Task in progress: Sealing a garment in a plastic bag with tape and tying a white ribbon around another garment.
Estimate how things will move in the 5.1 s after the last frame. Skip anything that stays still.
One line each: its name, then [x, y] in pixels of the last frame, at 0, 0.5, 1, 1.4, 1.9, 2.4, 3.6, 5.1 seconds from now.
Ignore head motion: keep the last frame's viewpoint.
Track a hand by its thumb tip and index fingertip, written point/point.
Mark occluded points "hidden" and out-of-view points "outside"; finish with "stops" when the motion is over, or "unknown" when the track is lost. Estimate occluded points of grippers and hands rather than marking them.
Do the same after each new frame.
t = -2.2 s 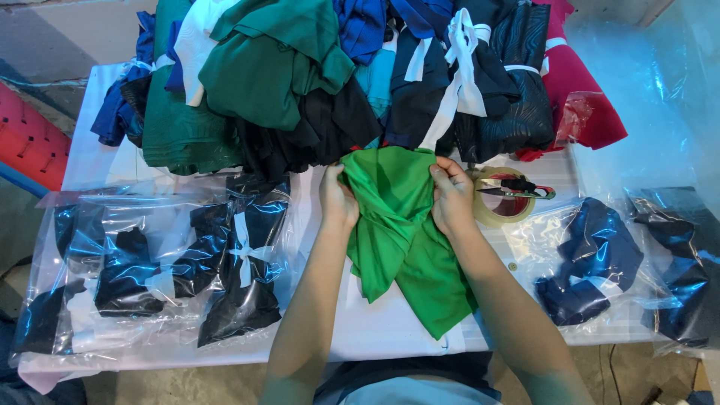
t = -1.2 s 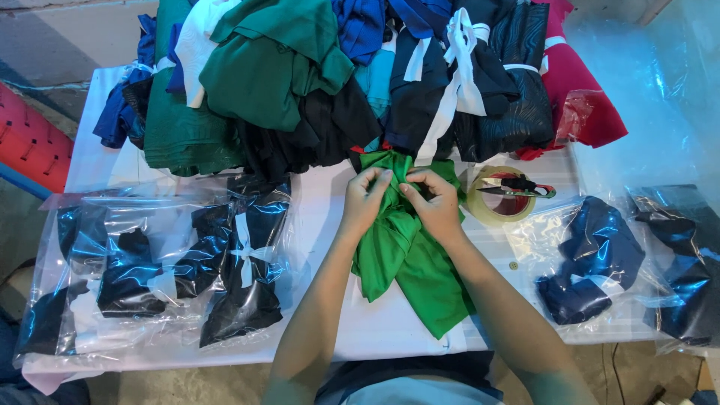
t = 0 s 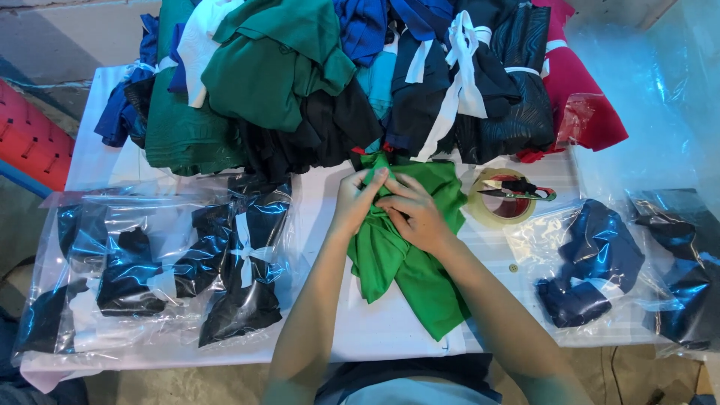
bright green garment: [405, 242] [406, 239] [404, 237] [404, 236] [406, 236] [410, 240] [400, 228] [399, 228]
left hand: [386, 169]/[390, 182] [392, 187]/[389, 186] [393, 181]/[395, 188] [377, 171]/[382, 171] [374, 168]/[372, 167] [417, 199]/[409, 154] [381, 177]/[369, 138] [360, 172]/[363, 150]
right hand: [382, 201]/[373, 201] [397, 187]/[400, 179] [409, 177]/[406, 181] [425, 171]/[419, 176] [430, 168]/[426, 172] [396, 194]/[403, 183] [391, 203]/[421, 148] [395, 193]/[393, 189]

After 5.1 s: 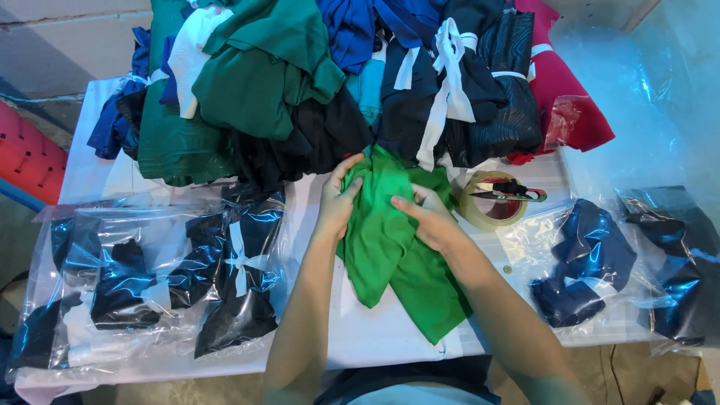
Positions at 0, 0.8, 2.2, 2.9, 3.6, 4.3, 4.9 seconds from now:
bright green garment: [394, 231] [403, 228] [329, 188] [407, 237] [372, 190] [394, 216] [396, 214]
left hand: [355, 176]/[357, 154] [364, 186]/[385, 180] [290, 164]/[310, 153] [361, 193]/[388, 187] [352, 165]/[339, 154] [344, 163]/[338, 154] [363, 190]/[365, 163]
right hand: [389, 196]/[388, 192] [427, 172]/[423, 155] [411, 184]/[406, 169] [395, 174]/[395, 181] [375, 201]/[374, 187] [411, 216]/[402, 194] [415, 210]/[412, 188]

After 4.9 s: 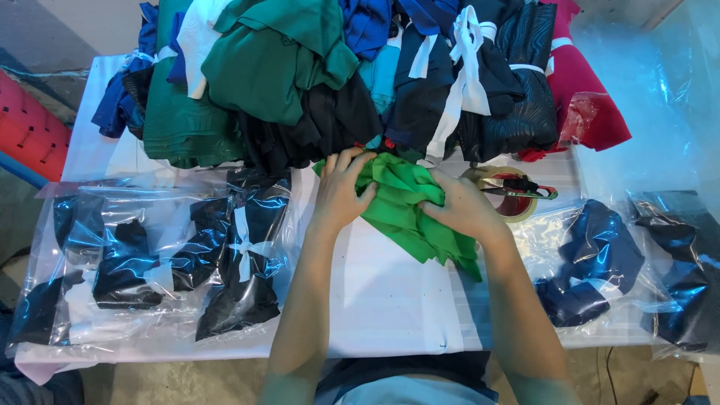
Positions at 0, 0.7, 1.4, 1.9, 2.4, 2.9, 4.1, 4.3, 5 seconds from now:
bright green garment: [403, 208] [407, 214] [401, 213] [404, 220] [405, 210] [402, 211] [391, 225] [383, 226] [393, 236]
left hand: [370, 182]/[373, 154] [393, 189]/[381, 163] [355, 172]/[351, 167] [368, 162]/[366, 142] [345, 162]/[342, 140] [351, 155]/[348, 146] [374, 185]/[371, 165] [373, 185]/[370, 164] [361, 173]/[369, 165]
right hand: [423, 204]/[420, 182] [431, 185]/[424, 176] [405, 175]/[411, 159] [421, 264]/[433, 267] [424, 222]/[430, 208] [424, 194]/[443, 172] [386, 249]/[400, 187] [379, 274]/[396, 203] [388, 204]/[401, 191]

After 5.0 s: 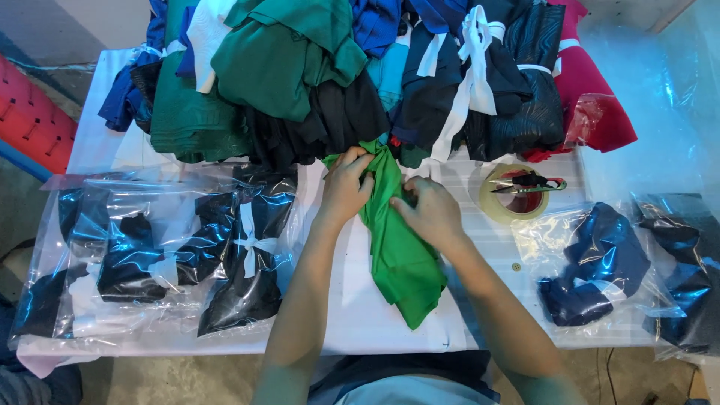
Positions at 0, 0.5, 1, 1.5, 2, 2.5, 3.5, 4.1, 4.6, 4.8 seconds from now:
bright green garment: [398, 234] [401, 235] [406, 217] [406, 202] [411, 215] [417, 207] [404, 208] [390, 199] [413, 200] [411, 195]
left hand: [366, 171]/[375, 162] [393, 179]/[381, 153] [402, 176]/[389, 199] [392, 189]/[396, 175] [389, 177]/[391, 164] [384, 164]/[384, 182] [400, 184]/[408, 194] [399, 176]/[390, 161] [427, 217]/[430, 186] [408, 197]/[405, 179]
right hand: [394, 202]/[406, 189] [401, 200]/[411, 186] [421, 180]/[432, 170] [422, 175]/[421, 164] [414, 190]/[405, 172] [419, 179]/[417, 170] [415, 184]/[409, 167] [414, 187]/[405, 183] [436, 162]/[449, 146] [446, 158]/[460, 140]

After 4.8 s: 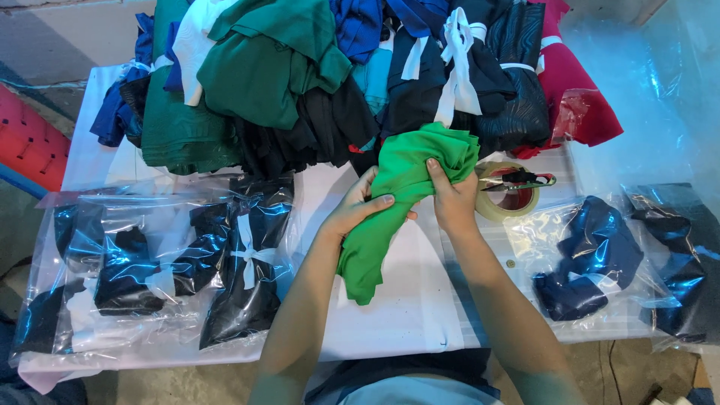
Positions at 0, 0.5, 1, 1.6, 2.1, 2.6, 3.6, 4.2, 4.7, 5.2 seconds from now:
bright green garment: [399, 197] [390, 201] [397, 185] [387, 153] [376, 149] [395, 233] [423, 171] [440, 202] [442, 215] [427, 179]
white ribbon: [457, 79] [457, 79] [456, 82] [463, 80] [501, 191] [405, 156] [409, 178] [412, 191] [423, 189] [425, 155]
left hand: [396, 199]/[392, 182] [387, 197]/[381, 203] [415, 166]/[433, 162] [399, 156]/[407, 121] [406, 181]/[412, 134] [432, 202]/[428, 211] [406, 150]/[421, 113] [436, 204]/[455, 196] [432, 218]/[443, 200] [431, 169]/[433, 182]
right hand: [433, 158]/[446, 140] [438, 158]/[454, 147] [488, 101]/[483, 89] [492, 103]/[484, 99] [603, 162]/[560, 175] [420, 171]/[426, 111] [421, 154]/[414, 158] [440, 144]/[430, 143] [443, 142]/[434, 141] [487, 111]/[481, 107]

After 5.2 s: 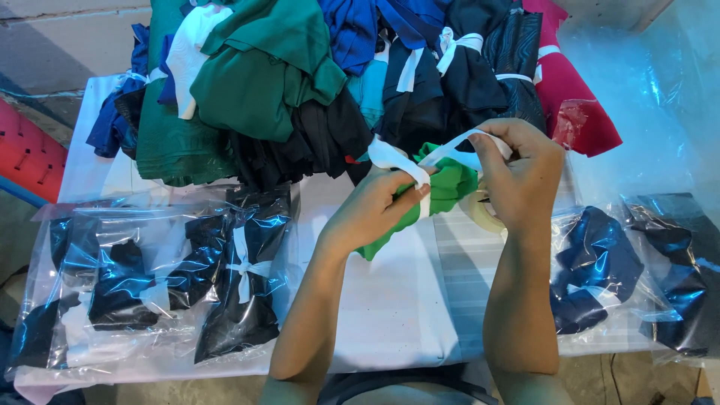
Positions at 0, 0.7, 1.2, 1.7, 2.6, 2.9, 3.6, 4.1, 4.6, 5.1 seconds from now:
bright green garment: [422, 197] [390, 202] [390, 216] [387, 220] [386, 227] [389, 235] [393, 225] stops
white ribbon: [421, 169] [405, 162] [415, 175] [405, 169] [401, 178] [393, 174] [403, 189] [387, 183] stops
left hand: [425, 187]/[427, 200] [404, 167]/[402, 157] [413, 184]/[410, 184] [401, 172]/[391, 174] [383, 168]/[390, 172] [383, 168]/[391, 167] [403, 178]/[397, 195] [393, 191]/[383, 184] [390, 181]/[384, 193] [395, 178]/[384, 195]
right hand: [481, 129]/[476, 124] [446, 157]/[437, 158] [452, 157]/[442, 159] [433, 156]/[417, 163] [422, 148]/[415, 155] [391, 169]/[387, 180] [424, 173]/[424, 189] [390, 207]/[392, 215] [404, 177]/[393, 174] [408, 182]/[397, 173]

